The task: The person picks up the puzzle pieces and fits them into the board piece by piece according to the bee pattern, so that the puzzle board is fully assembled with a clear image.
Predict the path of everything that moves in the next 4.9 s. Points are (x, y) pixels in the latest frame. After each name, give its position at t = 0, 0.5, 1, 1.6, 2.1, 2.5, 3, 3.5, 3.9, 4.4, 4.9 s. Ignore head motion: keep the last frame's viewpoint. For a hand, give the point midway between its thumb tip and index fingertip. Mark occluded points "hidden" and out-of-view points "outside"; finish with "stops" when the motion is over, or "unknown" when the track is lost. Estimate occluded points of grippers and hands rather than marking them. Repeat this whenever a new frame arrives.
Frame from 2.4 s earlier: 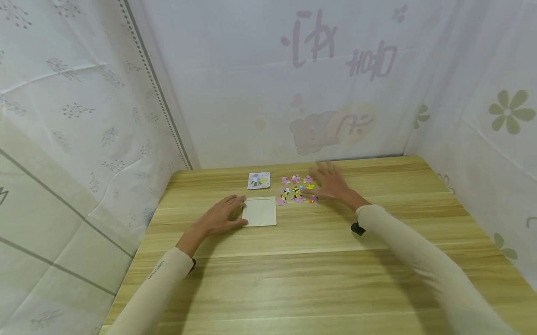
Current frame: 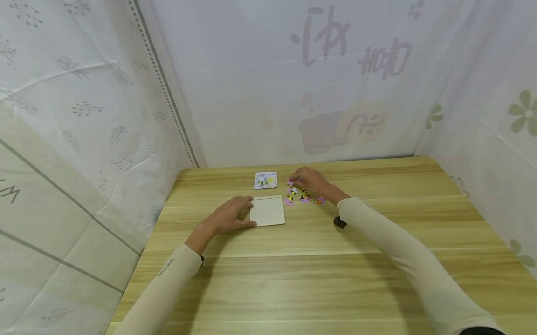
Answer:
pink corner puzzle piece: (290, 182) (282, 189) (273, 198) (262, 204) (257, 204) stops
right hand: (285, 183) (278, 189) (268, 198) (258, 205) (252, 205) (252, 205) (264, 196) (281, 185) (293, 180) stops

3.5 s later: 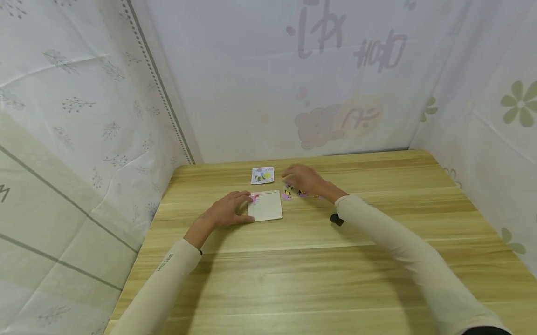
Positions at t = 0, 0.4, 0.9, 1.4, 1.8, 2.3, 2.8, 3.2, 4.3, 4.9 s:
pink flower edge puzzle piece: (300, 173) (300, 173) (297, 175) (296, 176) (294, 177) (286, 184) (274, 191) (270, 195) (262, 197) (264, 198)
right hand: (278, 180) (290, 175) (292, 175) (288, 178) (288, 179) (281, 184) (271, 192) (265, 196) (257, 200) (261, 195)

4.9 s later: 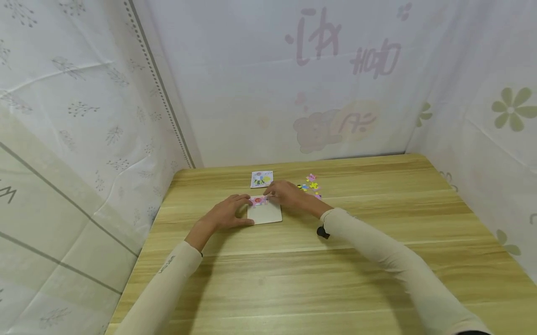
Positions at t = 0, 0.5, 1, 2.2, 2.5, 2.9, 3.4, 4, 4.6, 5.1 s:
pink and yellow corner puzzle piece: (311, 178) (311, 178) hidden (306, 179) (305, 179) (299, 183) (288, 189) (278, 197) (274, 200) (272, 200)
right hand: (261, 198) (279, 188) (293, 182) (300, 179) (298, 180) (293, 184) (284, 191) (273, 198) (269, 202) (267, 203)

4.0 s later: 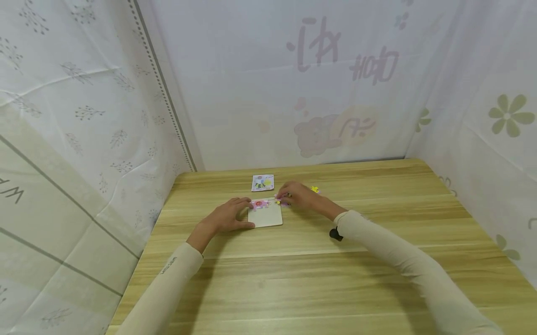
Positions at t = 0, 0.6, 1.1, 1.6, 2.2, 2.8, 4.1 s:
white bee-wing puzzle piece: hidden hidden hidden hidden hidden (289, 191) (272, 201)

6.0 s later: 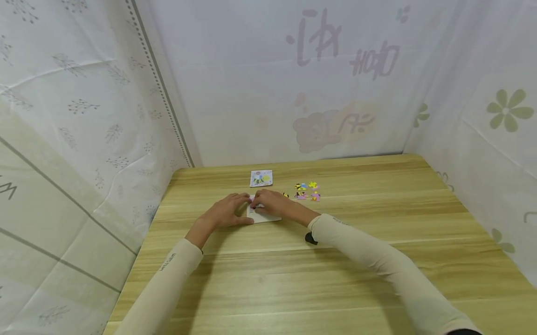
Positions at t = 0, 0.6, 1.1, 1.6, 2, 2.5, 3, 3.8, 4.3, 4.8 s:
bee-striped puzzle piece with blue patch: (300, 186) (300, 186) (300, 186) (300, 185) (298, 185) (294, 186) (288, 189) (274, 200) (267, 205) (263, 208)
right hand: (247, 210) (256, 204) (276, 194) (289, 190) (288, 189) (287, 187) (282, 191) (269, 201) (262, 206) (258, 210)

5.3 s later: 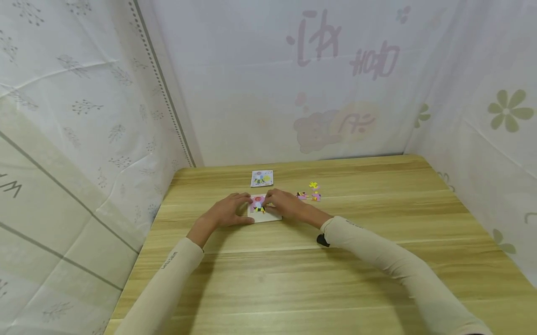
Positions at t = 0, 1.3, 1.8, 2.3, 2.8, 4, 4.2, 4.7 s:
yellow puzzle piece: (314, 185) hidden (313, 184) (308, 185) (302, 187) (274, 203) (271, 205) (269, 207)
right hand: (258, 209) (294, 186) (307, 187) (304, 186) (298, 188) (271, 204) (269, 206) (267, 208)

